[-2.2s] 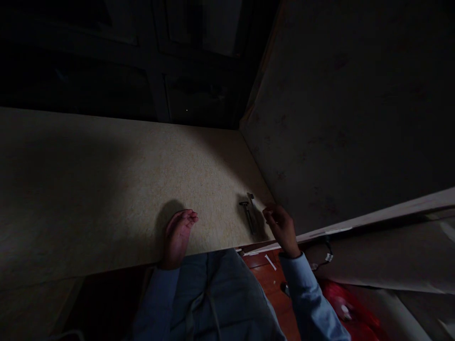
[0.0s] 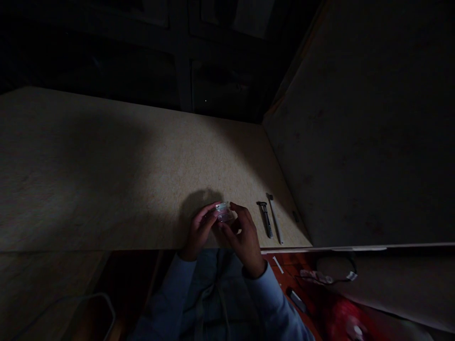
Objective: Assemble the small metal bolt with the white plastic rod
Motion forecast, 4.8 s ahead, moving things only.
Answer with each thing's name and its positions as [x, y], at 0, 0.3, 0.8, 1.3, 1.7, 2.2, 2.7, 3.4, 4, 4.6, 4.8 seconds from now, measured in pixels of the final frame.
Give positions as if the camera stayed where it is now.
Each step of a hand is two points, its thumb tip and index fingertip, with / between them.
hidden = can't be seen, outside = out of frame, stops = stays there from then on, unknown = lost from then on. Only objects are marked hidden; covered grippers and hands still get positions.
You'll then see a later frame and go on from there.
razor cartridge with teal strip: [296, 217] [296, 217] hidden hidden hidden [248, 213] [226, 216] stops
left hand: [217, 212]/[218, 204] [217, 212]/[219, 204] [217, 211]/[219, 204] [217, 212]/[219, 204] [217, 211]/[219, 205] [218, 211]/[220, 204] [222, 212]/[223, 205] [220, 212]/[222, 205] [224, 219]/[225, 206] stops
right hand: [222, 223]/[228, 205] [248, 220]/[251, 206] [297, 226]/[291, 215] [292, 220]/[288, 214] [289, 220]/[284, 213] [251, 219]/[246, 215] [234, 219]/[223, 215] [231, 219]/[230, 209] [232, 220]/[232, 212] [230, 218]/[230, 216] [230, 218]/[229, 215]

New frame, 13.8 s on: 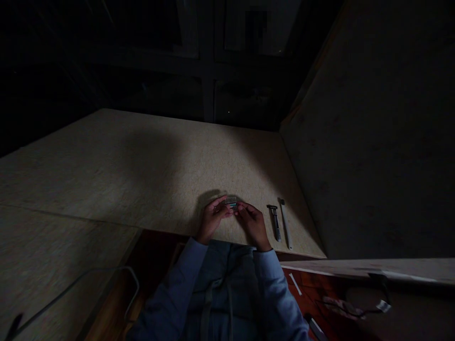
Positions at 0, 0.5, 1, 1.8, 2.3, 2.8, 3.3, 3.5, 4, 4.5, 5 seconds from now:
clear plastic cartridge case: [232, 203] [216, 204] [209, 203] [219, 204] stops
razor cartridge with teal strip: [232, 204] [217, 205] [209, 204] [219, 205] stops
black and silver razor handle: [275, 224] [275, 224] [275, 224] [275, 224] [275, 220] [262, 214] [197, 204] stops
black razor head cartridge: [272, 207] [272, 207] [272, 207] [272, 207] [272, 206] [262, 198] [200, 191] stops
white toothbrush with dark bristles: [285, 224] [285, 224] [285, 224] [285, 224] [286, 221] [284, 220] [254, 214] [243, 211] stops
left hand: [232, 206]/[228, 197] [220, 211]/[217, 199] [206, 209]/[207, 198] [219, 210]/[220, 198] [281, 224]/[276, 221] [261, 216]/[261, 215] [200, 205]/[200, 205] [202, 202]/[203, 203] [191, 200]/[194, 201] stops
right hand: [239, 207]/[235, 204] [239, 210]/[237, 206] [239, 210]/[237, 208] [263, 221]/[258, 217] [284, 218]/[284, 220] [284, 219]/[285, 220] [255, 214]/[254, 217] [244, 209]/[243, 213] [267, 219]/[266, 217] [274, 221]/[271, 219] [274, 222]/[271, 219]

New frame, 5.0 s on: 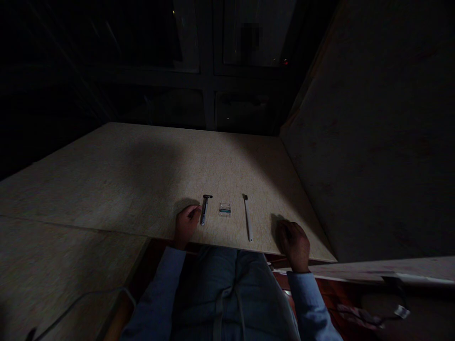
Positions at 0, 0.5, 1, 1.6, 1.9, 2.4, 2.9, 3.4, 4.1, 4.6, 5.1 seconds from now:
left hand: [200, 208]/[202, 209] [199, 208]/[202, 209] [200, 208]/[202, 209] [200, 208]/[202, 209] [199, 208]/[202, 209] [199, 208]/[202, 209] [199, 209]/[201, 209] [199, 209]/[202, 210] [199, 209]/[202, 209] [209, 205]/[206, 203] [209, 207]/[208, 209]

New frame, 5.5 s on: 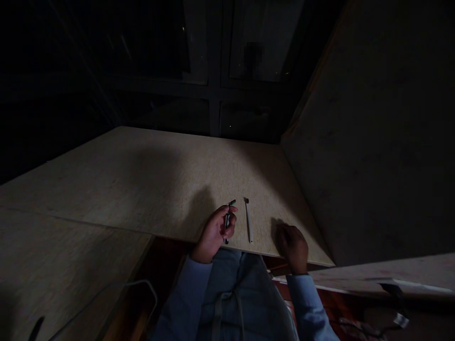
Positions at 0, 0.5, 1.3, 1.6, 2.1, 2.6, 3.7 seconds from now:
black and silver razor handle: [227, 223] [243, 226] [233, 233] [232, 235] [235, 238] [241, 238] [244, 236]
black razor head cartridge: [232, 203] [252, 211] [246, 223] [244, 224] [252, 225] [256, 229] [269, 226]
left hand: [229, 207]/[235, 212] [245, 213]/[250, 221] [237, 224]/[238, 236] [237, 224]/[236, 237] [245, 226]/[244, 241] [248, 229]/[246, 245] [250, 226]/[253, 232]
right hand: [280, 229]/[278, 227] [280, 230]/[277, 228] [247, 234]/[245, 215] [243, 235]/[242, 219] [250, 239]/[250, 220] [254, 242]/[253, 222] [267, 235]/[267, 219]

